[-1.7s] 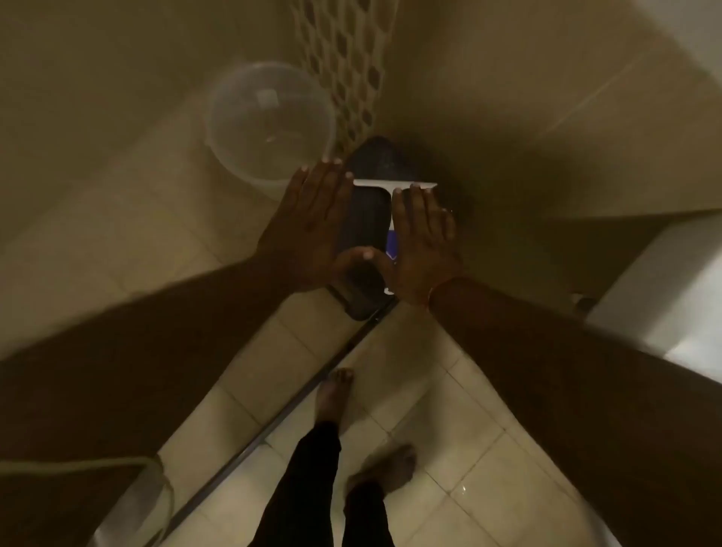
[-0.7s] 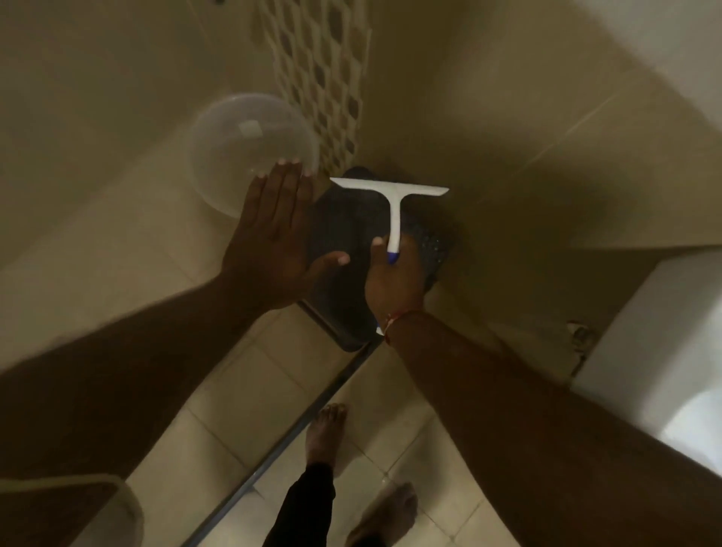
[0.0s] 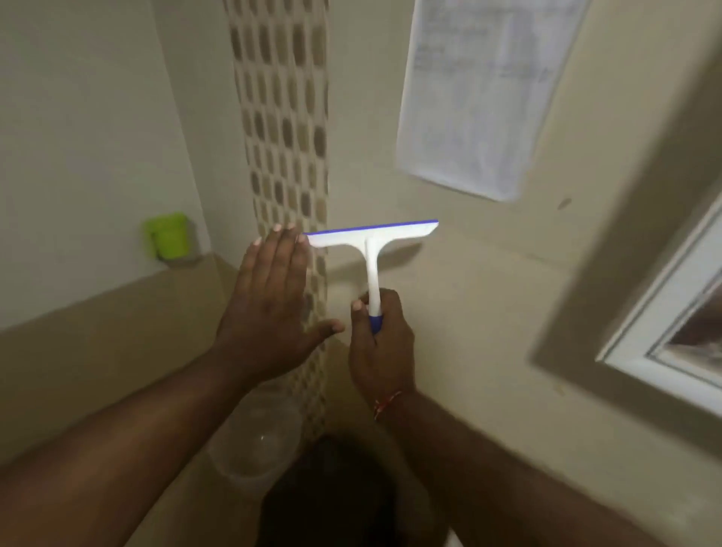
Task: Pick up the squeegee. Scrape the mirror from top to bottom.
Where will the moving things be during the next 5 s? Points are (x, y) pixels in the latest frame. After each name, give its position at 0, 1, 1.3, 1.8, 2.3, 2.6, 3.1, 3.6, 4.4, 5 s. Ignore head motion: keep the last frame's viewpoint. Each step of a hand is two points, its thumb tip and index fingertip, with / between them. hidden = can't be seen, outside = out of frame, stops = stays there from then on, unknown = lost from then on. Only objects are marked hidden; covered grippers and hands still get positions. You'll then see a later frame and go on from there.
white squeegee with blue grip: (372, 274) hidden hidden hidden hidden hidden hidden hidden outside outside

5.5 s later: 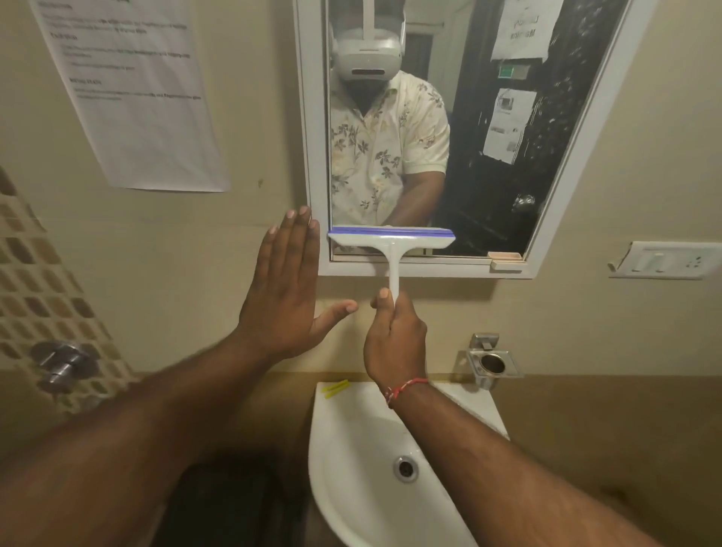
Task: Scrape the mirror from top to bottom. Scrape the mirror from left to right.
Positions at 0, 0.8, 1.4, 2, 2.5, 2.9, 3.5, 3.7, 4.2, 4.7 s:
white squeegee with blue grip: (394, 274) (390, 297) (414, 216) outside outside outside outside outside outside outside
left hand: (353, 296)/(308, 222) (348, 317)/(307, 243) (350, 250)/(295, 162) (353, 20)/outside (365, 19)/outside (367, 20)/outside (382, 7)/outside (385, 9)/outside (491, 16)/outside (619, 21)/outside
right hand: (390, 290)/(376, 304) (388, 312)/(375, 329) (414, 238)/(405, 261) outside outside outside outside outside outside outside

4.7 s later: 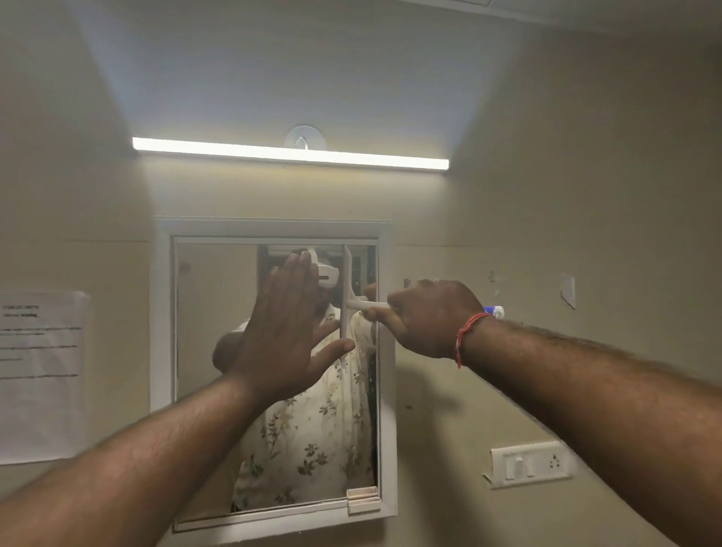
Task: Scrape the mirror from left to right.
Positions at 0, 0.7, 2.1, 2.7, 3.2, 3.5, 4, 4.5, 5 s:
white squeegee with blue grip: (375, 306) (410, 305) (196, 392) (204, 391) (208, 390) (278, 394) (389, 391) (415, 391) (416, 391)
left hand: (348, 337)/(316, 267) (393, 339)/(357, 268) (158, 432)/(116, 354) (180, 423)/(140, 348) (219, 415)/(178, 347) (255, 412)/(214, 341) (361, 414)/(320, 342) (400, 416)/(359, 345) (379, 419)/(338, 348)
right hand: (372, 304)/(406, 321) (408, 302)/(436, 318) (177, 397)/(219, 385) (182, 396)/(224, 390) (193, 394)/(226, 387) (269, 400)/(298, 395) (386, 393)/(415, 402) (411, 393)/(435, 400) (409, 395)/(439, 403)

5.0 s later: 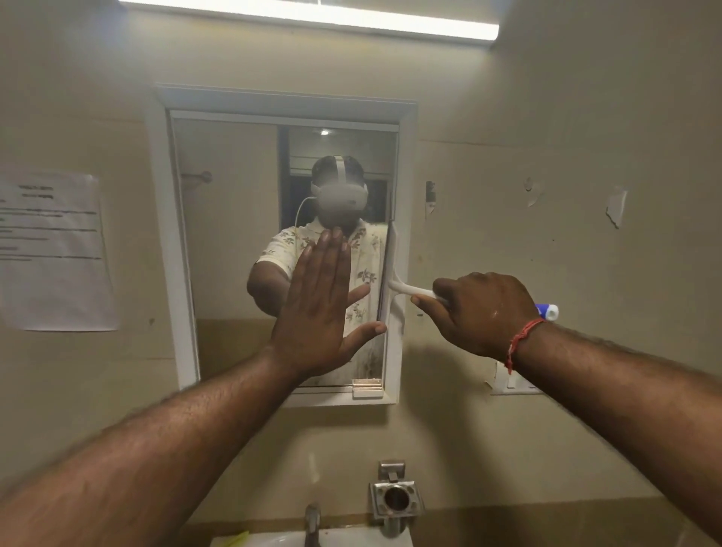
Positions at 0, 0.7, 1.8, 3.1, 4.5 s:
white squeegee with blue grip: (423, 292) (232, 342) (222, 352) (353, 355) (410, 356)
left hand: (382, 315)/(345, 244) (202, 361)/(155, 291) (214, 386)/(166, 308) (332, 387)/(294, 307) (370, 392)/(337, 313)
right hand: (416, 295)/(446, 306) (223, 346)/(260, 349) (212, 351)/(249, 358) (355, 358)/(379, 365) (413, 359)/(439, 368)

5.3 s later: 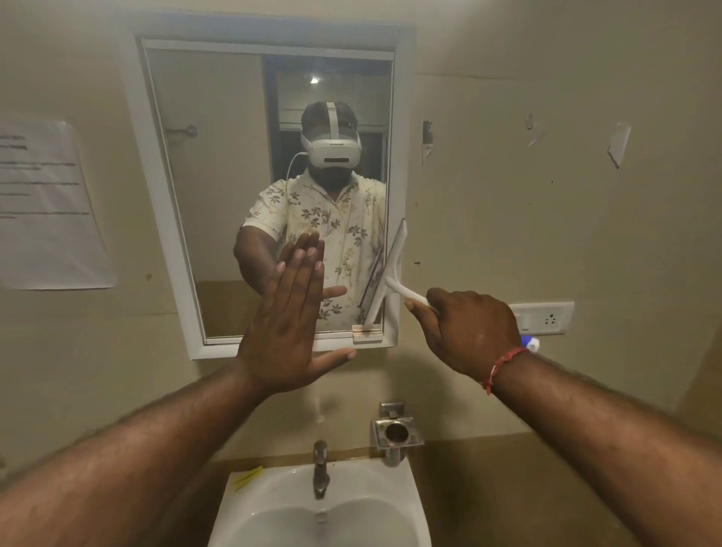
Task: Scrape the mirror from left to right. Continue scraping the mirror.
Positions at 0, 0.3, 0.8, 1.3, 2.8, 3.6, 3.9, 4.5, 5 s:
white squeegee with blue grip: (413, 295) (381, 330) (325, 89) (324, 73) (329, 181) (331, 276) (331, 308) (332, 348) (334, 361)
left hand: (354, 343)/(314, 262) (324, 349)/(287, 268) (284, 134)/(232, 6) (285, 124)/(226, 6) (303, 209)/(271, 115) (312, 312)/(282, 234) (296, 340)/(264, 266) (268, 395)/(236, 326) (260, 405)/(224, 336)
right hand: (415, 301)/(442, 321) (386, 346)/(384, 375) (324, 82)/(304, 127) (321, 59)/(300, 101) (325, 169)/(313, 194) (328, 276)/(317, 304) (330, 311)/(316, 335) (331, 350)/(319, 380) (335, 365)/(325, 391)

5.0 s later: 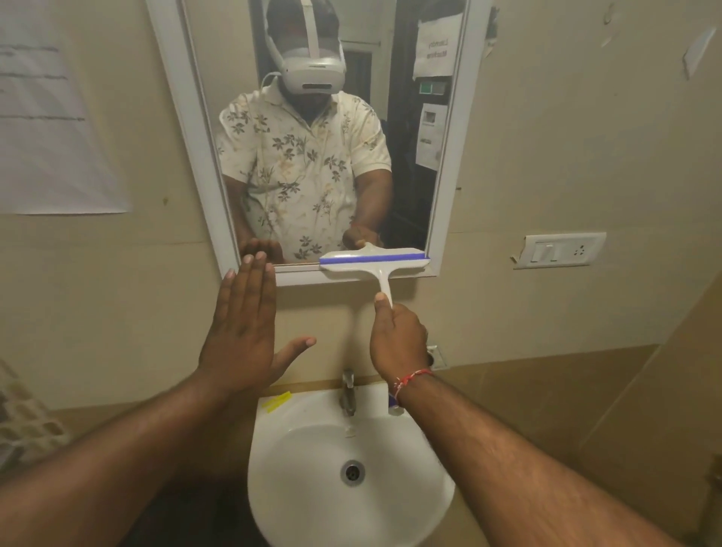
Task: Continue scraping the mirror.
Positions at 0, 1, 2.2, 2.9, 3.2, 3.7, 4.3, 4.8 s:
white squeegee with blue grip: (386, 290) outside outside (270, 85) (284, 159) (293, 246) (302, 300) (317, 276)
left hand: (310, 334)/(267, 264) (206, 33)/outside (227, 60)/outside (239, 162)/(160, 46) (248, 216)/(183, 122) (258, 279)/(199, 195) (260, 315)/(206, 240) (262, 303)/(208, 225)
right hand: (388, 294)/(376, 320) outside outside (274, 89)/(265, 122) (280, 158)/(267, 193) (287, 250)/(279, 269) (300, 306)/(290, 327) (316, 285)/(301, 314)

